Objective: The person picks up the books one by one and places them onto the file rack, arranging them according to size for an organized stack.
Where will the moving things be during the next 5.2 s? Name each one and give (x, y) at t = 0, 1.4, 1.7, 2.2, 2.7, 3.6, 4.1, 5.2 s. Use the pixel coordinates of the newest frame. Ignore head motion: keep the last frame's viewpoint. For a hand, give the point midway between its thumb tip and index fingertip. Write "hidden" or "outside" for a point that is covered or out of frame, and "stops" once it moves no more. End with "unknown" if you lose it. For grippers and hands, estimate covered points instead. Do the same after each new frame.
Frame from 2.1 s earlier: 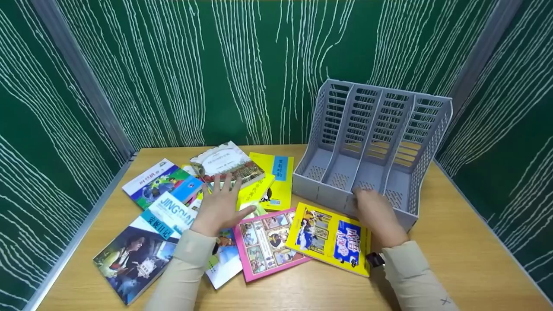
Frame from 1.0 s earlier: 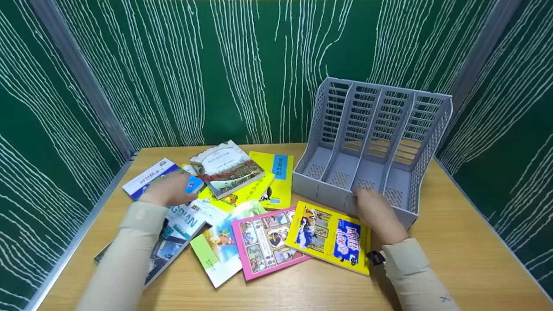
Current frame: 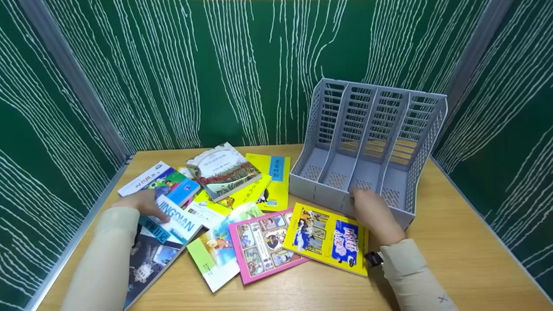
white and teal JINGDIAN book: (152, 244) (147, 245) (146, 245) (146, 243) (149, 226) (170, 174) (191, 156) (251, 155)
left hand: (174, 205) (167, 200) (165, 198) (165, 196) (172, 187) (165, 139) (179, 127) (231, 138)
right hand: (361, 197) (360, 196) (360, 196) (361, 197) (359, 196) (359, 197) (360, 197) (301, 181)

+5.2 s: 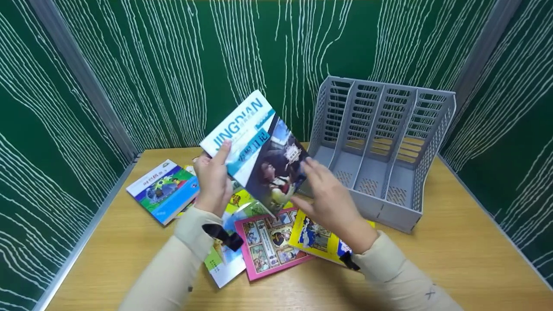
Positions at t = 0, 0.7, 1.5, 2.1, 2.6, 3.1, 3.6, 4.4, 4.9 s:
white and teal JINGDIAN book: (257, 153) (277, 154) (292, 150) (320, 111) (340, 105) (340, 109) (333, 110) (324, 119) (324, 126)
left hand: (237, 136) (256, 148) (270, 148) (260, 150) (249, 153) (232, 159) (203, 166) (159, 187) (151, 199)
right hand: (306, 179) (290, 175) (314, 153) (344, 126) (354, 115) (352, 117) (343, 120) (336, 126) (335, 130)

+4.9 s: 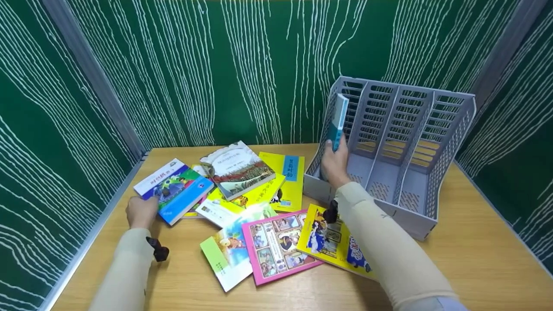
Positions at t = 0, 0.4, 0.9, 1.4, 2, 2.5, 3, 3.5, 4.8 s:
white and teal JINGDIAN book: (334, 128) (327, 129) (322, 135) (323, 136) (324, 137) (325, 136) (330, 137) stops
blue and white illustrated book: (174, 190) (173, 190) (173, 190) (173, 189) (173, 190) (173, 188) (171, 187) (168, 186) (169, 168)
left hand: (158, 198) (161, 201) (171, 197) (181, 196) (180, 197) (173, 196) (168, 196) (163, 194) (168, 174)
right hand: (346, 132) (332, 136) (328, 147) (327, 151) (328, 150) (331, 148) (336, 147) (339, 150) (324, 171)

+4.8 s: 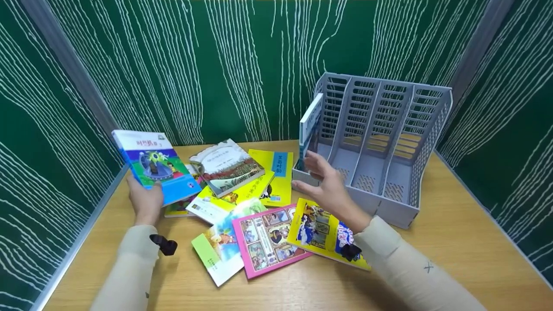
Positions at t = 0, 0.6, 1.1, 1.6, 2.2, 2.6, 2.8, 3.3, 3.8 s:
blue and white illustrated book: (156, 166) (167, 155) (189, 144) (221, 142) (248, 146) (264, 153) (267, 155) (271, 159) (273, 162)
left hand: (157, 174) (174, 167) (196, 163) (223, 168) (242, 174) (257, 182) (262, 185) (265, 187) (266, 188)
right hand: (311, 165) (304, 170) (301, 169) (297, 168) (292, 168) (289, 167) (288, 166) (286, 167) (292, 162)

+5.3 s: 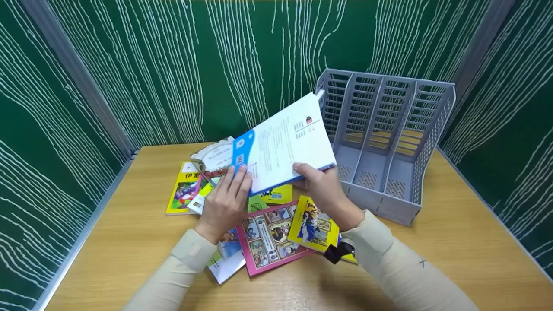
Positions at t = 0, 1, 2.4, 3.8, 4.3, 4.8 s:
blue and white illustrated book: (283, 145) (315, 130) (356, 110) (360, 123) (351, 128) (346, 130)
left hand: (263, 182) (240, 169) (215, 149) (221, 163) (229, 169) (231, 175)
right hand: (306, 154) (336, 142) (377, 127) (372, 138) (364, 142) (356, 143)

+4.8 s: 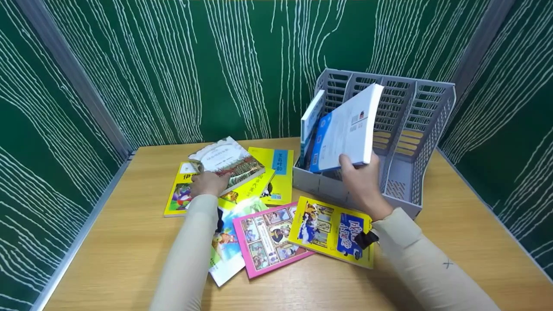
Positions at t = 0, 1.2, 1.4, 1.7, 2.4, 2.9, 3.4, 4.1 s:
blue and white illustrated book: (346, 131) (335, 136) (333, 137) (332, 137) (328, 137) (326, 135) (323, 130) (316, 129)
left hand: (230, 176) (230, 172) (229, 169) (227, 167) (228, 164) (225, 162) stops
right hand: (356, 144) (346, 146) (344, 146) (341, 145) (337, 146) (334, 142) (330, 136) (324, 132)

